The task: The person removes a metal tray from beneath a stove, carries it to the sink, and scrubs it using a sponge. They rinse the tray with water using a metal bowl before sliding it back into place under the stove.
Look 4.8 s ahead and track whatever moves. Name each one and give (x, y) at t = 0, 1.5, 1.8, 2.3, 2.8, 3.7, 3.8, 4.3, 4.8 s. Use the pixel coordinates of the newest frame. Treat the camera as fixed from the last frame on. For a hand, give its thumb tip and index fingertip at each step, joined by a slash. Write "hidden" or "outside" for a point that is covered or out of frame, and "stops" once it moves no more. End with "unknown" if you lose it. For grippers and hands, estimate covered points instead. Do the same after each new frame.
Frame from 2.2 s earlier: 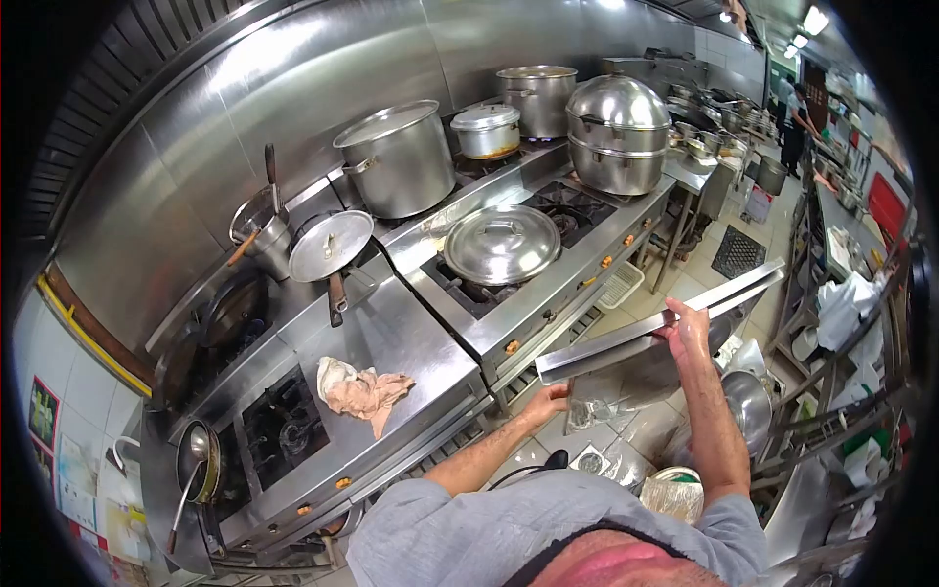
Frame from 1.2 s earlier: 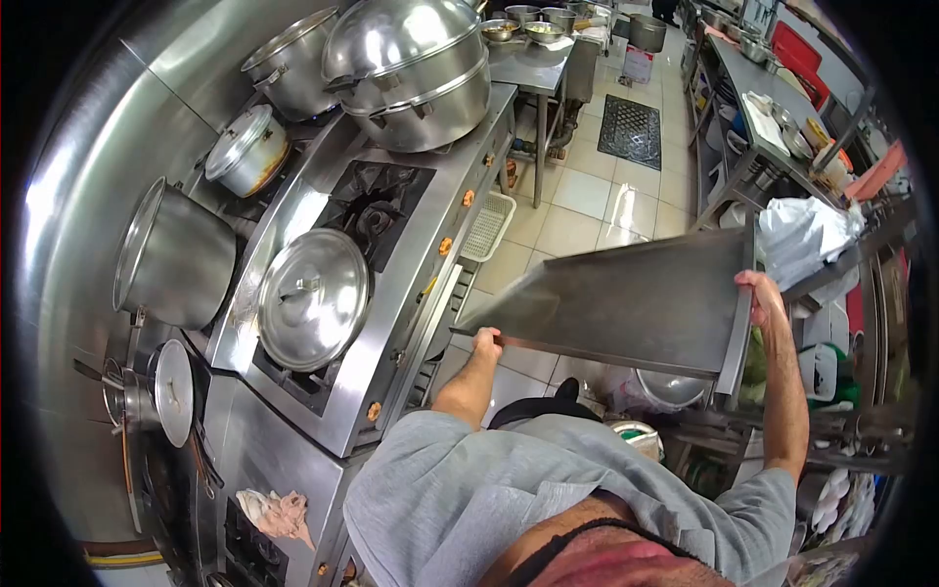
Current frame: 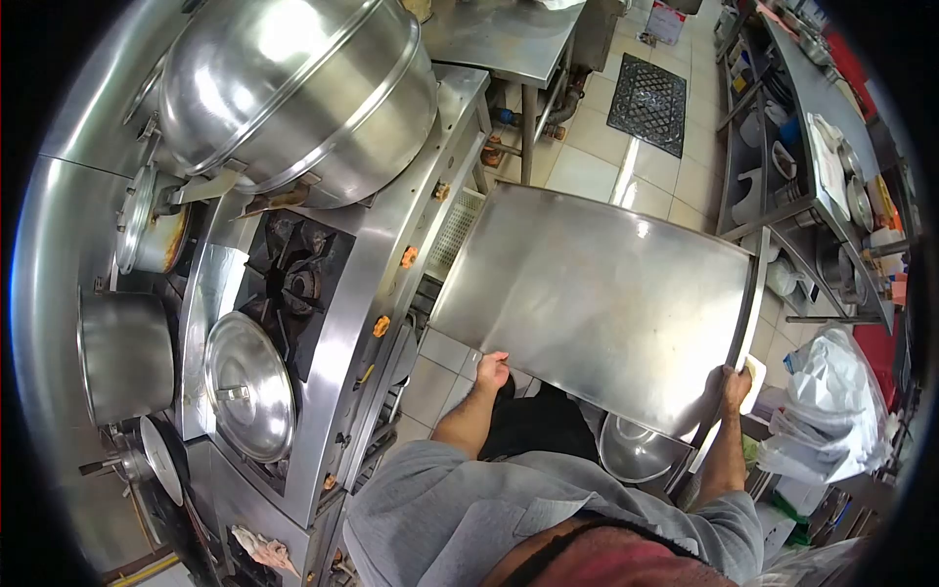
clean steel drip tray: (602, 301) (499, 253) (458, 241) hidden hidden hidden hidden hidden hidden
pink and white rag: (264, 550) (264, 550) (264, 550) (264, 550) (264, 550) (249, 519) (242, 507) (224, 499) (211, 504)
left hand: (506, 353)/(501, 350) (427, 371)/(424, 358) (394, 439)/(387, 425) (356, 495)/(347, 485) (279, 555)/(269, 550) (248, 507)/(238, 499) (240, 495)/(228, 486) (218, 492)/(207, 489) (202, 497)/(192, 493)
right hand: (727, 368)/(736, 366) (526, 302)/(529, 300) (450, 304)/(453, 275) (435, 321)/(432, 305) (477, 423)/(473, 408) (444, 482)/(443, 467) (409, 486)/(409, 471) (415, 511)/(417, 498) (411, 513)/(416, 498)

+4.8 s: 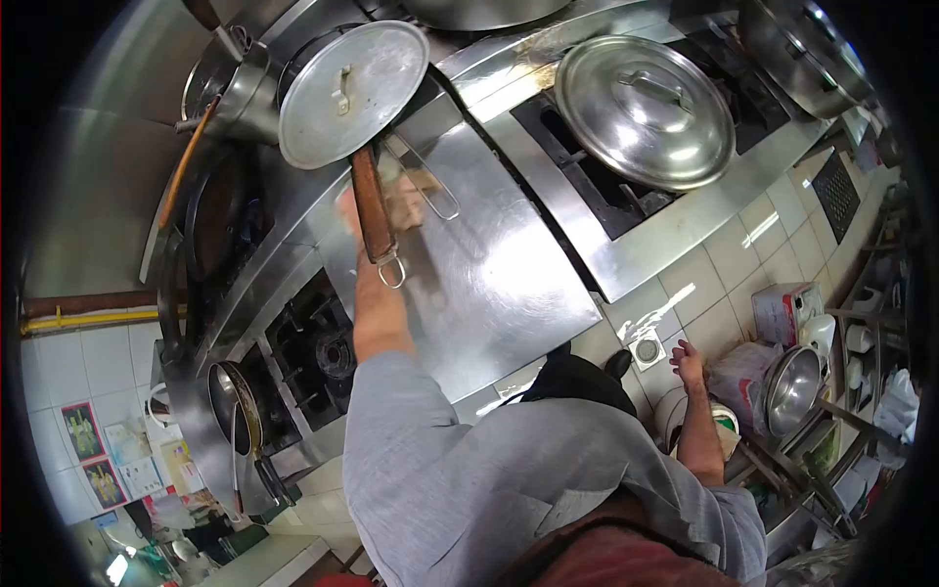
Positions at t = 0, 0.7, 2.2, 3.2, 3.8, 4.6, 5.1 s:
grease-stained steel drip tray: hidden hidden (710, 302) (725, 365) (718, 405) (637, 487) (530, 551)
pink and white rag: (381, 203) (371, 271) stops
left hand: (385, 178)/(370, 161) (540, 273)/(514, 238) (647, 350)/(648, 339) (654, 361)/(649, 354) (656, 409)/(656, 400) (553, 525)/(560, 519) outside/(459, 581)
right hand: (676, 352)/(678, 341) (669, 280)/(658, 281) (708, 375)/(703, 387) (733, 464)/(730, 473) (724, 501)/(719, 507) (663, 573)/(660, 573) outside

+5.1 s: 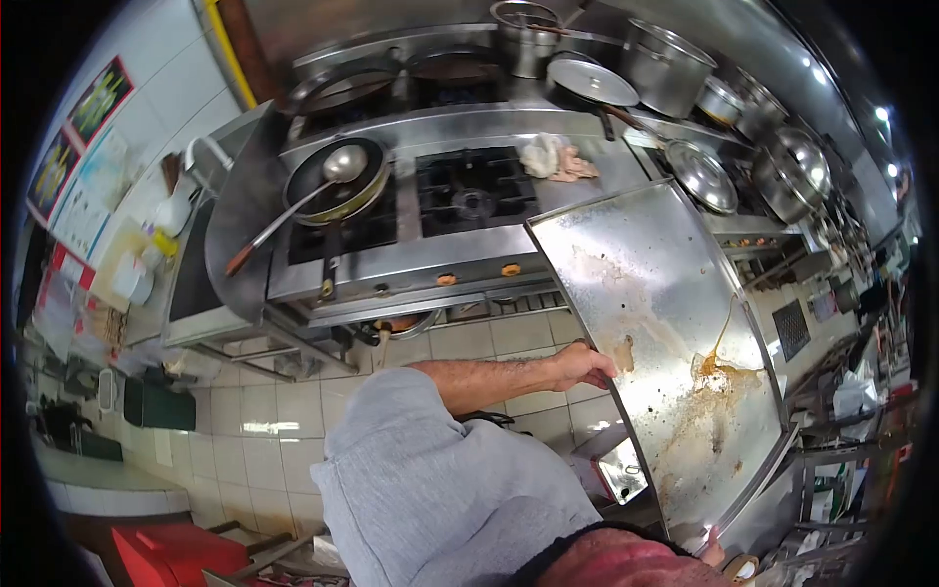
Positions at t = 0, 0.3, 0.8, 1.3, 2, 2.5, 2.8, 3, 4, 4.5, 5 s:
grease-stained steel drip tray: (672, 340) (606, 322) (384, 254) (289, 247) (241, 237) (158, 216) (163, 219) (157, 228) (191, 203) (151, 223) (133, 245)
left hand: (612, 369)/(617, 365) (477, 371)/(493, 360) (222, 352)/(234, 341) (165, 328)/(178, 318) (125, 357)/(111, 350) (40, 342)/(36, 328) (51, 277)/(57, 265) (70, 244)/(80, 237) (160, 247)/(158, 238) (162, 276)/(162, 266) (94, 287)/(82, 280)
right hand: (713, 528)/(705, 540) (679, 535)/(665, 544) (587, 466)/(598, 479) (383, 410)/(409, 412) (277, 460)/(292, 426) unknown

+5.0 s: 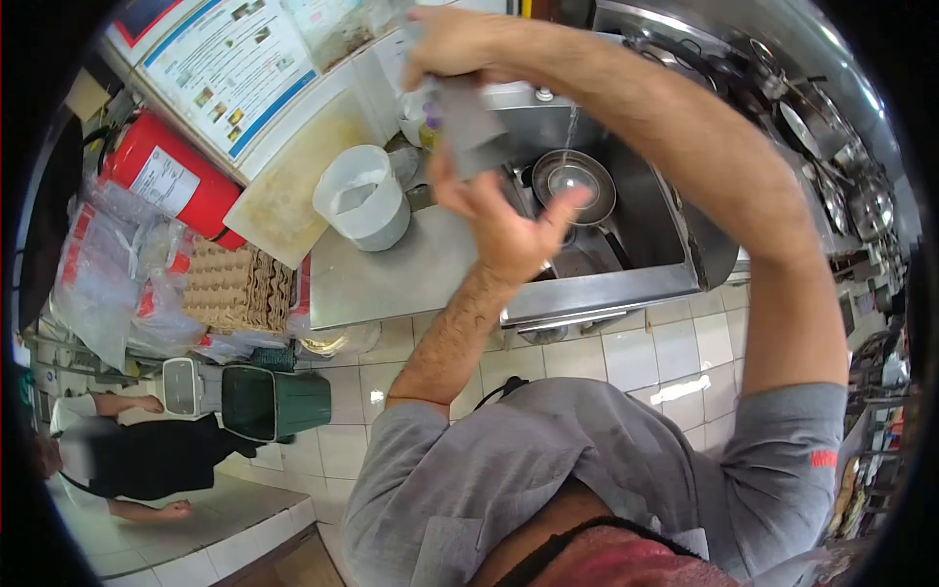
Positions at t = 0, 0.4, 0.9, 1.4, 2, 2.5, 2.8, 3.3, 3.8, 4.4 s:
grease-stained steel drip tray: (472, 132) (446, 145) (438, 148) stops
small steel bowl: (569, 186) (569, 186) (575, 194) (577, 198) (487, 52) (588, 202) (553, 167) (566, 189) (577, 186) (577, 186)
left hand: (580, 196)/(484, 154) (435, 145)/(354, 153) (384, 279)/(361, 283) (442, 313)/(429, 313) (438, 371)/(424, 371) (456, 496)/(446, 497) (445, 480)/(435, 481) (476, 476)/(466, 479) (475, 444)/(462, 446) (386, 213)/(355, 196)
right hand: (405, 87)/(409, 45) (519, 94)/(509, 93) (586, 206)/(585, 212) (593, 207)/(594, 205) (526, 59)/(518, 60) (608, 190)/(602, 192) (585, 151)/(576, 156) (578, 185)/(575, 188) (565, 111)/(561, 106) (574, 192)/(567, 192)

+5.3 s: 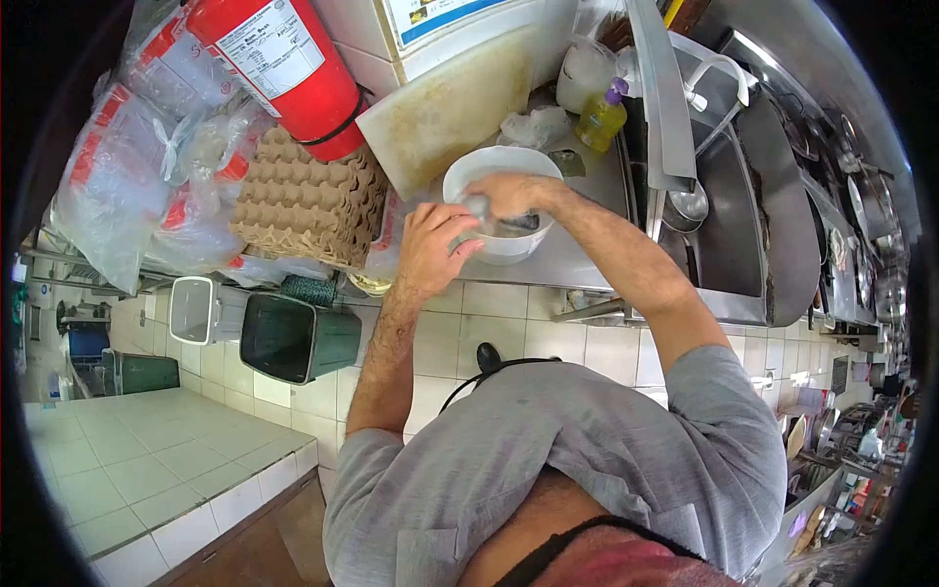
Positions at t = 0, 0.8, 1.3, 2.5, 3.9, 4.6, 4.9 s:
blue-green sponge: (475, 208) (640, 278) (653, 325) (605, 233) (631, 290) (614, 259) (691, 282)
small dark green scouring pad: (566, 163) hidden hidden (600, 249) hidden hidden hidden
dark steel wool scrubber: (521, 222) (521, 222) (521, 222) (521, 222) (533, 171) (610, 265) (692, 277)
white plastic tub: (502, 204) (524, 215) (524, 215) (524, 215) (524, 215) (519, 204) (532, 179)
left hand: (479, 240)/(473, 225) (582, 157)/(582, 154) (604, 149)/(608, 143) (598, 257)/(588, 226) (533, 192)/(528, 169) (551, 250)/(546, 219) (559, 205)/(550, 160)
right hand: (499, 216)/(468, 193) (632, 283)/(644, 265) (649, 322)/(655, 308) (618, 217)/(592, 204) (641, 274)/(629, 266) (620, 254)/(606, 236) (708, 277)/(693, 261)

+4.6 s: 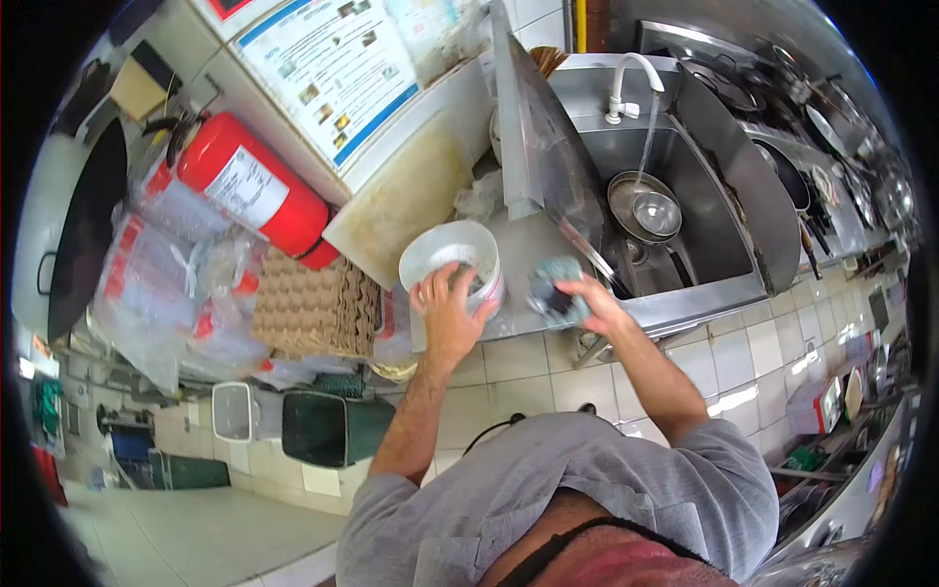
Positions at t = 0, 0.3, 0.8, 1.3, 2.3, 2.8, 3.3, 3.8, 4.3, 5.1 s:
grease-stained steel drip tray: (546, 154) (546, 154) (578, 119) (598, 105) (585, 131) (596, 123) (597, 125) (602, 131) (584, 132) (589, 141)
blue-green sponge: (558, 291) (653, 286) (523, 99) (617, 251) (511, 52) (516, 147) (536, 102) (614, 251) (504, 61) (512, 148)
dark steel wool scrubber: (552, 298) (650, 281) hidden hidden (515, 68) hidden hidden hidden hidden hidden
white plastic tub: (452, 270) (456, 246) hidden hidden hidden hidden hidden hidden hidden hidden
left hand: (490, 301)/(475, 276) (488, 260)/(467, 225) (545, 172)/(515, 113) (532, 168)/(494, 120) (509, 185)/(488, 129) (516, 197)/(484, 147) (525, 187)/(487, 146) (527, 186)/(492, 146) (514, 194)/(478, 157) (520, 193)/(493, 147)
right hand: (560, 284)/(547, 273) (667, 274)/(650, 265) (520, 114)/(521, 83) (606, 241)/(610, 237) (507, 52)/(504, 47) (518, 157)/(511, 137) (535, 104)/(536, 101) (608, 250)/(609, 251) (511, 74)/(503, 61) (516, 159)/(508, 142)

